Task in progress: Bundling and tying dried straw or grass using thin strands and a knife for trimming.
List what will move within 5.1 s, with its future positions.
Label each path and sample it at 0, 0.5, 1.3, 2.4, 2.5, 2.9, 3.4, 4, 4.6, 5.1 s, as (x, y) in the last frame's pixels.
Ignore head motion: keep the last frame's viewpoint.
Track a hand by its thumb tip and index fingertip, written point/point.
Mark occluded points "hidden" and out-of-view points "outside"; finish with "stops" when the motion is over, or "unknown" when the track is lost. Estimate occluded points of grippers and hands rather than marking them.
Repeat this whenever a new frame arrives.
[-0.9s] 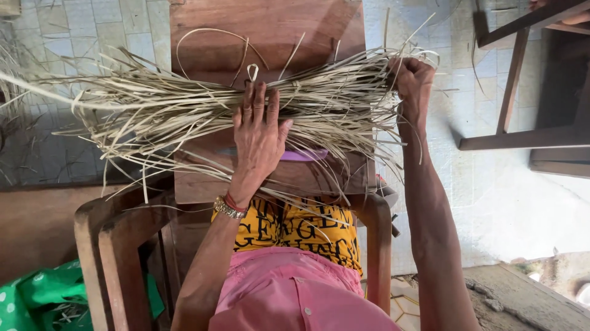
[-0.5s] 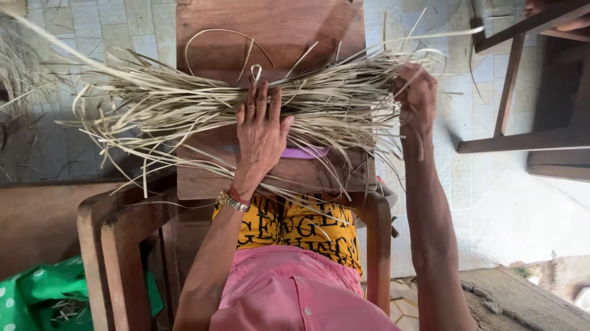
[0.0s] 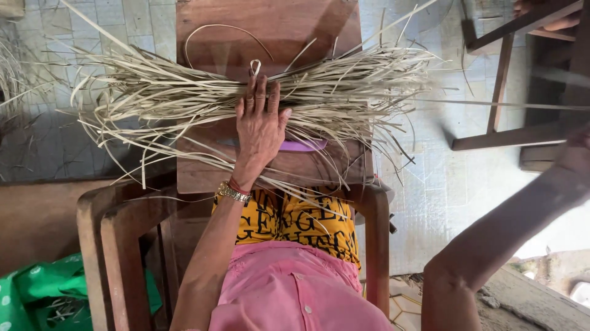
thin dried straw strand: hidden (486, 137) (342, 202) (377, 127) (366, 113) (295, 185) (270, 170) (285, 155) (278, 156) (272, 154)
left hand: (292, 108)/(278, 84) (300, 114)/(286, 89) (321, 184)/(329, 189) (248, 131)/(255, 140) (250, 141)/(257, 145) (270, 193)/(277, 198) (231, 221)/(242, 223) (203, 221)/(213, 220) (166, 224)/(174, 232) (155, 224)/(160, 224)

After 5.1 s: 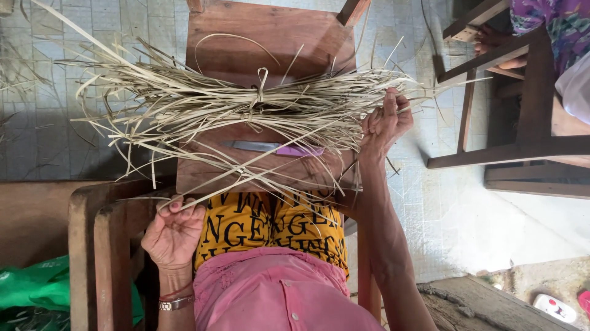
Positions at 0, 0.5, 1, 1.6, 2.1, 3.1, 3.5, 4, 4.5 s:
thin dried straw strand: (281, 150) (270, 158) (228, 164) (238, 163) (247, 158) (260, 151) (252, 157) (245, 174) (249, 189)
left hand: (159, 216)/(165, 215) (175, 203)/(177, 197) (213, 194)/(216, 187) (233, 181)/(236, 176) (244, 167)/(243, 163) (258, 158)/(258, 156) (248, 168)/(249, 166) (245, 172)/(241, 170) (204, 243)/(201, 241)
right hand: (391, 93)/(388, 92) (372, 87)/(408, 78) (303, 155)/(304, 130) (271, 152)/(260, 145) (279, 155)/(268, 144) (260, 153)/(272, 161) (266, 147)/(276, 145) (247, 177)/(244, 173) (294, 148)/(287, 148)

